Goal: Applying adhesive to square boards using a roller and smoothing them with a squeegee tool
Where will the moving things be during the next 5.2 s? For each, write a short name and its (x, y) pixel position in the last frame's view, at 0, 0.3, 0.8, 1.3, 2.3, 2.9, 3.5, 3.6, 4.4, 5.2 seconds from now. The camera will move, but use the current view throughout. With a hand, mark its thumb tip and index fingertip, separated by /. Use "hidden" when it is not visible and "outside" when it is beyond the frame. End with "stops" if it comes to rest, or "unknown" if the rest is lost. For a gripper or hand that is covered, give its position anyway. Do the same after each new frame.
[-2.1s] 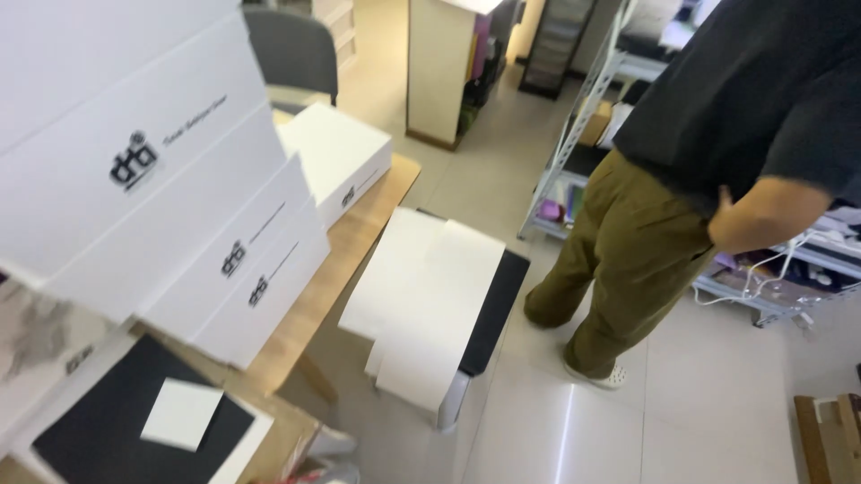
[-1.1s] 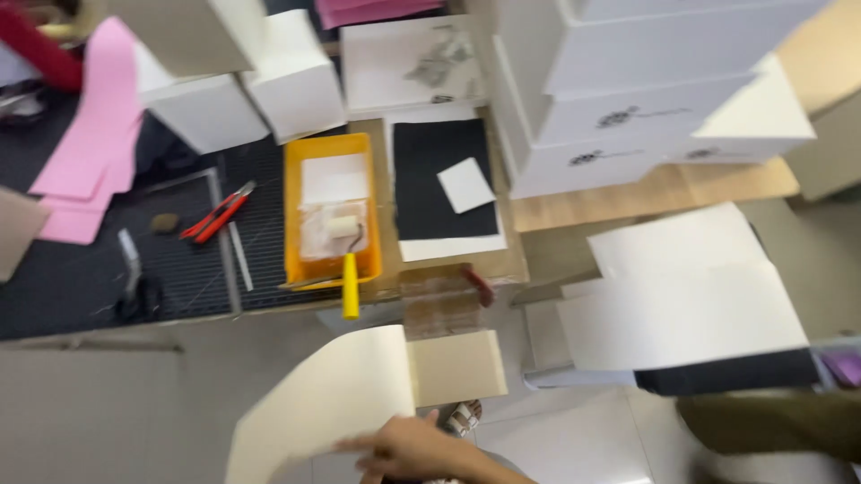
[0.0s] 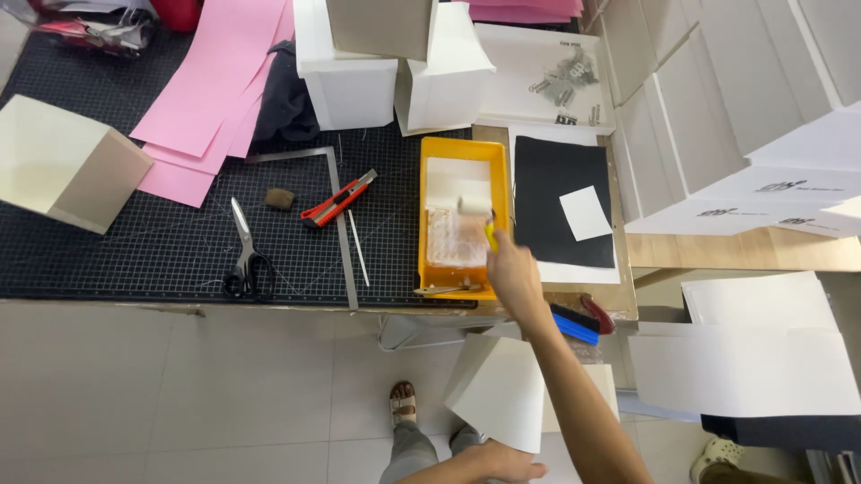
yellow-handled glue roller: (490, 226) (464, 216) (554, 231) (685, 436) (594, 400) (648, 385) (676, 406) (646, 429) (608, 424) (653, 378)
square board box with white paper wrap: (535, 395) (530, 390) (535, 390) (552, 398) (560, 405) (558, 401) (566, 406) stops
left hand: (546, 469)/(529, 453) (541, 466)/(528, 448) (560, 453)/(532, 454) (521, 425)/(503, 402) (506, 430)/(500, 406) (518, 429)/(502, 411) (536, 437)/(509, 416) (539, 439)/(510, 417) (507, 441)/(503, 408) (527, 439)/(509, 426)
right hand: (493, 258)/(489, 241) (478, 236)/(469, 227) (570, 257)/(560, 257) (695, 435)/(670, 421) (619, 404)/(595, 391) (673, 388)/(646, 378) (701, 413)/(675, 403) (670, 438)/(646, 429) (648, 438)/(621, 428) (685, 400)/(654, 383)

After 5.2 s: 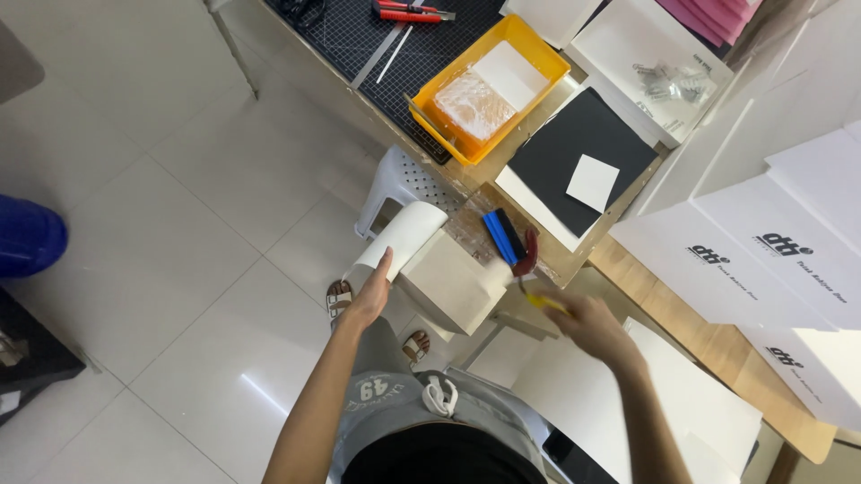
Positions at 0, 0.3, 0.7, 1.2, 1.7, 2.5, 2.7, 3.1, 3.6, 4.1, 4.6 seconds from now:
yellow-handled glue roller: (527, 296) (479, 260) (539, 274) (437, 142) stops
blue and black squeegee: (503, 237) (503, 237) (503, 237) (503, 237) (503, 237) (503, 237) (503, 237) (503, 237) (503, 230) (550, 301) (470, 276)
square board box with white paper wrap: (437, 269) (437, 265) (439, 264) (428, 269) (436, 241) (470, 299) (471, 297) (466, 300) (470, 279) (465, 272) (455, 282)
left hand: (386, 236)/(386, 257) (393, 240)/(387, 257) (419, 244)/(400, 260) (379, 278)/(383, 275) (420, 237)/(435, 218) (430, 242)/(456, 226) (435, 247)/(458, 224) (454, 275)/(468, 233) (496, 314)/(514, 281) (485, 279)/(499, 262) (455, 223)/(443, 239)
right hand: (536, 311)/(524, 290) (491, 274)/(479, 254) (561, 289)/(547, 270) (405, 168)/(435, 141) (430, 269)/(476, 262) (533, 374)/(522, 389) (525, 366)/(512, 383) (503, 351)/(488, 366) (496, 236)/(523, 217) (560, 285)/(559, 286) (477, 267)/(485, 266)

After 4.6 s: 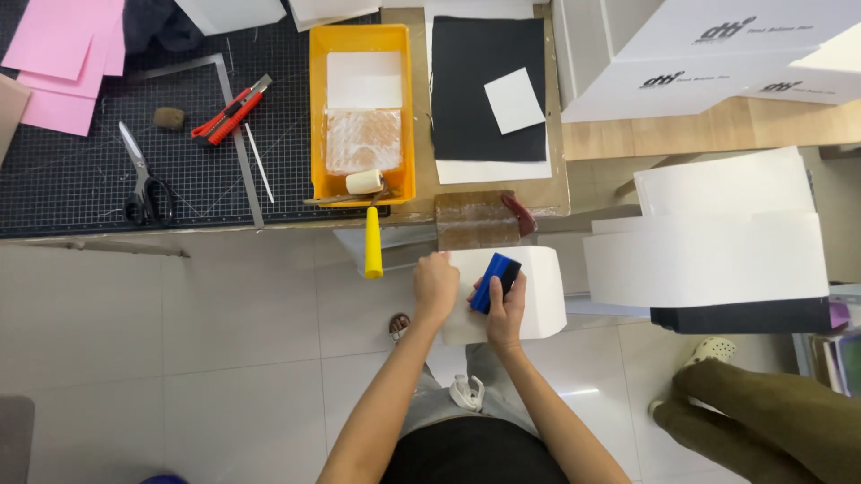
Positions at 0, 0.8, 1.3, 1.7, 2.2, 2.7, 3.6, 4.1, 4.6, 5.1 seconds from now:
blue and black squeegee: (495, 282) (508, 284) (452, 313) (457, 320) (528, 306) (464, 313) (459, 255) (465, 263) (462, 255) (442, 296)
left hand: (443, 249)/(445, 267) (459, 359)/(431, 353) (466, 331)/(436, 290) (468, 334)/(436, 289) (465, 333)/(434, 287) (463, 338)/(432, 286) (479, 279)/(439, 261) (446, 260)/(435, 263) (421, 251)/(455, 248) (398, 259)/(435, 267)
right hand: (496, 278)/(500, 267) (512, 282)/(512, 269) (454, 309)/(441, 297) (468, 307)/(455, 293) (510, 317)/(515, 309) (476, 319)/(482, 300) (455, 266)/(456, 247) (466, 264)/(481, 243) (456, 265)/(468, 240) (445, 301)/(437, 287)

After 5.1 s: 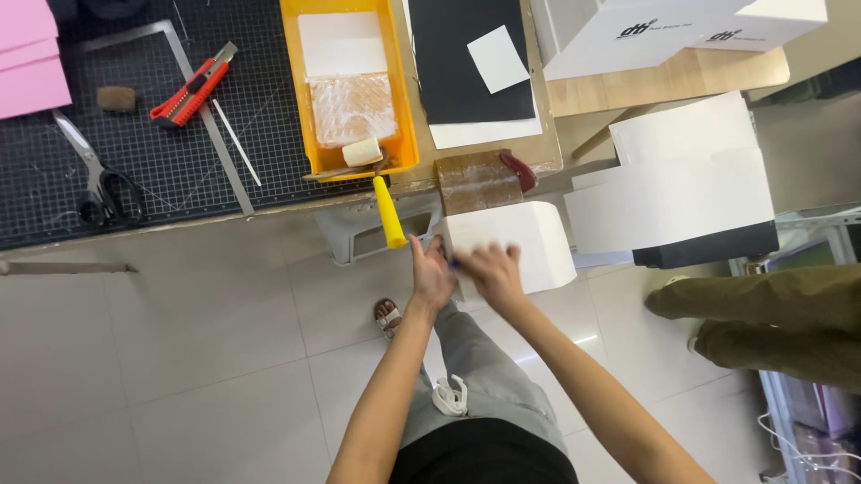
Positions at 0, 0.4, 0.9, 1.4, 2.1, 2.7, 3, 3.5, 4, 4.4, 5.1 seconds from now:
blue and black squeegee: (459, 263) (466, 272) (511, 226) (542, 242) (557, 280) (538, 262) (538, 230) (535, 280) (551, 297) (506, 320) (552, 308)
square board box with white paper wrap: (498, 250) (499, 251) (497, 250) (501, 251) (509, 255) (494, 265) (494, 262) (491, 264) (495, 261) (508, 262) (517, 258)
left hand: (409, 232)/(447, 235) (417, 226)/(452, 237) (432, 221)/(457, 238) (450, 225)/(466, 226) (483, 243)/(477, 213) (500, 257)/(530, 227) (498, 252)/(525, 222) (498, 253)/(525, 223) (498, 254)/(525, 222) (510, 268)/(516, 235) (499, 304)/(463, 263)
right hand: (462, 268)/(453, 255) (469, 271)/(462, 256) (510, 237)/(525, 218) (531, 252)/(551, 236) (556, 279)/(582, 270) (553, 263)/(548, 248) (549, 241)/(544, 226) (548, 268)/(543, 254) (567, 287)/(562, 278) (520, 291)/(506, 306) (578, 276)/(548, 281)

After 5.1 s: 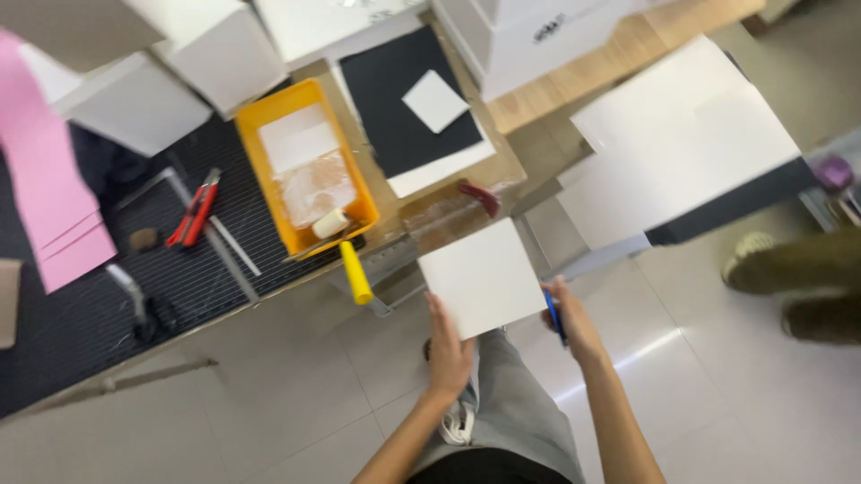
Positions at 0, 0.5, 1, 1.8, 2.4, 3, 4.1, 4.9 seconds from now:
yellow-handled glue roller: (346, 249) (346, 249) (333, 219) (299, 163) (341, 209) stops
blue and black squeegee: (554, 315) (423, 218) (441, 227) stops
square board box with white paper wrap: (482, 278) (436, 309) (447, 307) (437, 313) (435, 316) (424, 315) (467, 295) (467, 292)
thin wooden glue brush: (316, 247) (316, 247) (316, 247) (316, 247) (306, 249) (247, 175) (541, 211) (548, 275)
left hand: (476, 327)/(432, 296) (432, 341)/(447, 335) (441, 341)/(452, 329) (429, 343)/(493, 352) (478, 337)/(467, 304) (486, 351)/(481, 314) (530, 289)/(512, 262) (512, 313)/(495, 286)
right hand: (560, 278)/(536, 289) (395, 223)/(410, 195) (335, 242)/(338, 220) (313, 178)/(312, 166) (334, 258)/(324, 231) (247, 174)/(247, 173) (551, 194)/(537, 204) (541, 270)/(544, 277)

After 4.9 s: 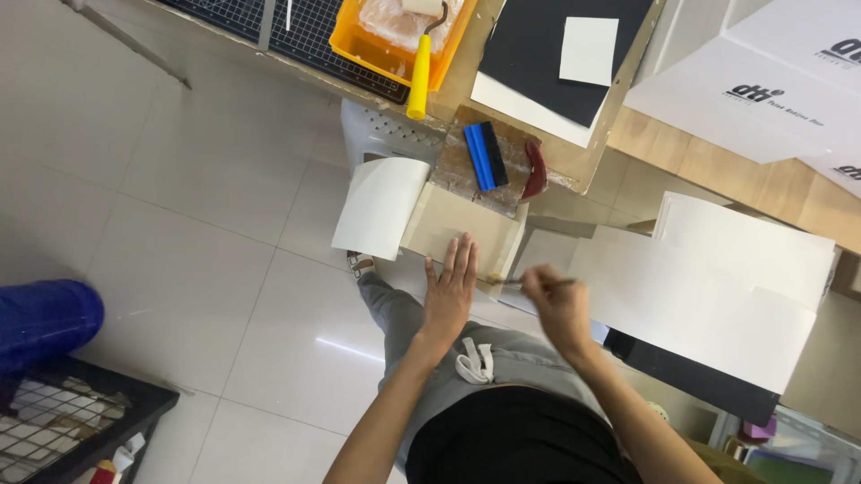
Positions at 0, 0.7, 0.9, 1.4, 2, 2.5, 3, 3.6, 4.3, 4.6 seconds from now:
blue and black squeegee: (486, 156) (486, 156) (486, 156) (486, 156) (543, 196) (596, 233) (501, 283) (486, 297) (470, 306) (463, 311)
thin wooden glue brush: (530, 281) (512, 301) (550, 232) (562, 171) (364, 15) stops
left hand: (465, 281)/(477, 247) (461, 281)/(477, 246) (458, 283)/(477, 248) (461, 286)/(477, 247) (456, 270)/(475, 245) (465, 277)/(495, 237) (463, 275)/(499, 231) (511, 254)/(513, 250) (515, 225)/(518, 217) (521, 209)/(520, 203)
right hand: (529, 271)/(525, 279) (506, 299)/(500, 295) (534, 236)/(532, 231) (534, 174)/(532, 173) (462, 102)/(481, 85) (583, 230)/(608, 219) (502, 286)/(505, 272) (500, 258)/(497, 259) (499, 274)/(502, 279) (483, 288)/(483, 294)

